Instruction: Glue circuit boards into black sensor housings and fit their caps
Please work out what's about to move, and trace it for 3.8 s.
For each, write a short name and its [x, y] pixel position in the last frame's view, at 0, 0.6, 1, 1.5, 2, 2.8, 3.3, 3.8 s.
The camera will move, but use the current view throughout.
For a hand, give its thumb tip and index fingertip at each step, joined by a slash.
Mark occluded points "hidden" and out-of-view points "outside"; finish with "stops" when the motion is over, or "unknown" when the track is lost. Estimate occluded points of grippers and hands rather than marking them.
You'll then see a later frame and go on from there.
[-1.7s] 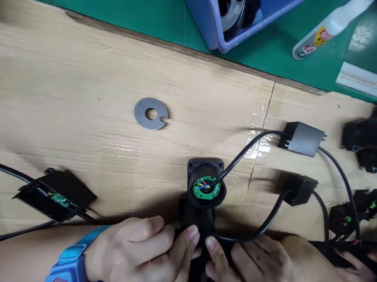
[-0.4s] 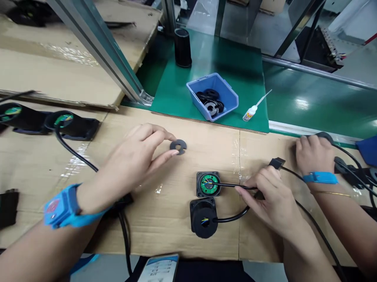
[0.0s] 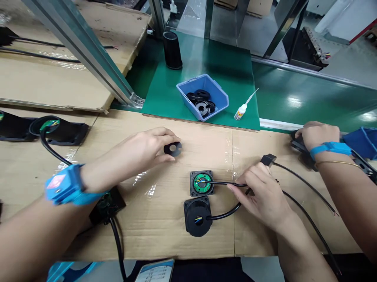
dark slotted ring cap: [173, 148] [202, 185] [203, 183] [202, 186] [202, 184] [201, 183] [198, 184] [198, 185]
left hand: [179, 158]/[180, 144] [205, 198]/[211, 174] [205, 193]/[208, 179] [206, 194]/[204, 180] [201, 184]/[200, 184] [201, 191]/[207, 180] [201, 187]/[206, 179] [196, 186]/[207, 177]
right hand: [231, 183]/[241, 189] [232, 184]/[241, 190] [205, 218]/[209, 188] [213, 200]/[209, 187] [217, 196]/[213, 193] [216, 197]/[212, 192] [223, 202]/[214, 194] [226, 201]/[212, 190]

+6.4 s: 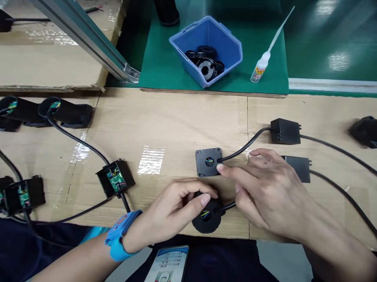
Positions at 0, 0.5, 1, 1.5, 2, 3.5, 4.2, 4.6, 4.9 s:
black sensor housing with cable and driver box: [209, 161] [209, 162] [208, 164] [208, 163] [208, 164] [207, 163] [210, 160] [208, 159] [209, 177]
dark slotted ring cap: [209, 162] [210, 162] [210, 163] [209, 162] [209, 162] [209, 161] [209, 161] [208, 162] [207, 173]
left hand: [211, 199]/[217, 198] [109, 161]/[128, 187] [213, 248]/[191, 232] [213, 249]/[187, 229] outside/[188, 234] [172, 166]/[173, 179] [202, 180]/[203, 156] [202, 176]/[207, 163] [203, 192]/[204, 172]
right hand: [236, 184]/[220, 167] [239, 184]/[221, 168] [238, 184]/[221, 168] [239, 185]/[221, 168] [238, 186]/[221, 169] [238, 185]/[222, 169] [249, 154]/[242, 141] [240, 153]/[233, 150] [244, 157]/[237, 154]

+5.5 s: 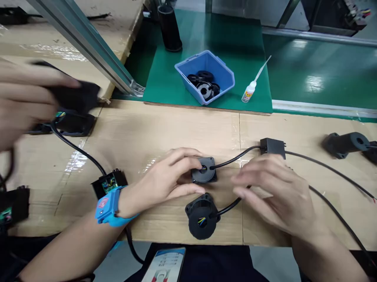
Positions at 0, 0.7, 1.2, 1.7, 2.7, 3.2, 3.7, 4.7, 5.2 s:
black sensor housing with cable and driver box: [204, 170] [205, 172] [211, 170] [314, 136] hidden hidden hidden [344, 140] [344, 140]
black sensor housing with cable and driver box: [202, 216] [202, 207] [201, 195] [323, 125] stops
dark slotted ring cap: [204, 169] [205, 170] [210, 169] [321, 130] hidden hidden hidden hidden hidden
dark slotted ring cap: [202, 222] [201, 210] [200, 196] [290, 138] hidden hidden hidden hidden hidden
black sensor housing with cable and driver box: [72, 123] [72, 123] [72, 123] [72, 123] [72, 123] [72, 123] [72, 123] [80, 131] [119, 147]
black sensor housing with cable and driver box: hidden [115, 118] [115, 118] [115, 118] [115, 118] [115, 118] [115, 118] [109, 123] [149, 134]
left hand: [203, 194]/[199, 172] [197, 221]/[209, 204] [200, 207]/[209, 188] [204, 210]/[211, 187] [208, 244]/[204, 211] [98, 227]/[13, 202] outside/[45, 253] [83, 150]/[84, 114] [132, 159]/[136, 131]
right hand: [233, 187]/[232, 180] [228, 211]/[230, 207] [233, 211]/[244, 197] [330, 136]/[327, 141] [223, 161]/[219, 146] [219, 169]/[217, 149] outside/[97, 247] [165, 266]/[169, 225] [311, 251]/[267, 211]

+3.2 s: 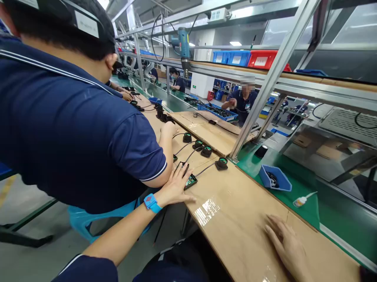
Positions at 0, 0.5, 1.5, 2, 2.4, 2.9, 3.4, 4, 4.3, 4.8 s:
black sensor housing with cable and driver box: [206, 151] [206, 151] [211, 161] [224, 176] [241, 203] [252, 218] [255, 232] [255, 229] stops
black sensor housing with cable and driver box: [221, 164] [221, 164] [222, 166] [236, 180] [257, 203] [262, 210] [265, 222] stops
dark slotted ring cap: hidden hidden hidden hidden hidden hidden hidden hidden [271, 169] [242, 201]
dark slotted ring cap: hidden hidden hidden hidden hidden hidden hidden hidden [269, 183] [248, 194]
left hand: [196, 199]/[193, 168] [167, 198]/[169, 191] [210, 168]/[215, 158] [229, 184]/[229, 175] [238, 217]/[254, 194] [250, 228]/[265, 197] [265, 225]/[273, 205] [269, 176]/[266, 174] [274, 166]/[264, 170] [247, 192]/[241, 195]
right hand: [267, 227]/[266, 219] [171, 217]/[173, 211] [246, 227]/[234, 226] [329, 279]/[303, 267] outside outside/[334, 277] [326, 277]/[327, 261] [278, 189]/[275, 188] [270, 181]/[270, 179] [254, 195]/[254, 194]

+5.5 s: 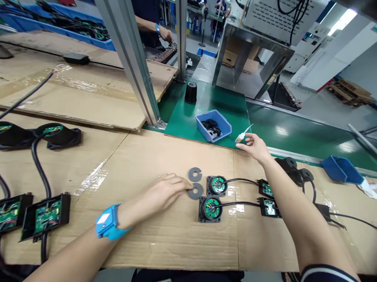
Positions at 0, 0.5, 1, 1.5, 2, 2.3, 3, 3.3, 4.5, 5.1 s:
black sensor housing with cable and driver box: [210, 208] [211, 209] [210, 215] [209, 222] [209, 221] [208, 221] [209, 221] [208, 221] [212, 229] [214, 229]
white glue bottle with long nozzle: [241, 138] [265, 160] [275, 190] [268, 212] [258, 213] [257, 213] [256, 213] [256, 212] [255, 208] [245, 209]
left hand: [185, 191]/[192, 188] [217, 225]/[212, 201] [212, 225]/[217, 202] [211, 229]/[216, 205] [210, 227]/[214, 204] [210, 227]/[214, 204] [210, 225]/[214, 203] [210, 226]/[214, 204] [213, 247]/[224, 215] [214, 248]/[225, 216]
right hand: [236, 145]/[244, 137] [266, 154]/[255, 154] [283, 187]/[272, 186] [262, 208]/[256, 210] [248, 211]/[247, 211] [246, 211]/[246, 211] [244, 211]/[246, 212] [244, 211]/[245, 211] [246, 205]/[246, 208] [230, 212]/[241, 212]

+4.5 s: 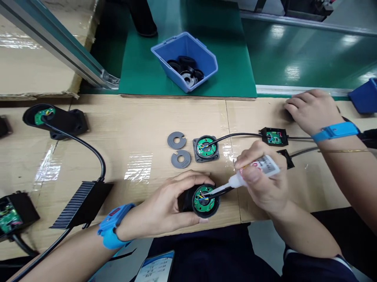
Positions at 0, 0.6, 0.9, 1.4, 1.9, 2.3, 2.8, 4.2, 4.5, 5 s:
black sensor housing with cable and driver box: [206, 148] [206, 148] [206, 148] [206, 148] [206, 148] [200, 159] [201, 164] [210, 166] stops
white glue bottle with long nozzle: [255, 172] [240, 175] [238, 174] [242, 169] [284, 143] [272, 144] [261, 147] [253, 148] [249, 149] [250, 147]
left hand: [205, 218]/[214, 183] [207, 218]/[217, 183] [207, 218]/[217, 184] [208, 218]/[217, 184] [212, 164]/[195, 137] [203, 165]/[203, 144] [202, 169]/[204, 146] [214, 179]/[217, 152] [214, 178]/[218, 153] [212, 180]/[214, 153]
right hand: [240, 171]/[241, 173] [215, 184]/[234, 180] [218, 178]/[235, 179] [222, 169]/[236, 174] [289, 122]/[274, 145] [270, 131]/[264, 147] [246, 141]/[250, 151] [238, 143]/[246, 152] [232, 147]/[243, 154] [234, 143]/[244, 151]

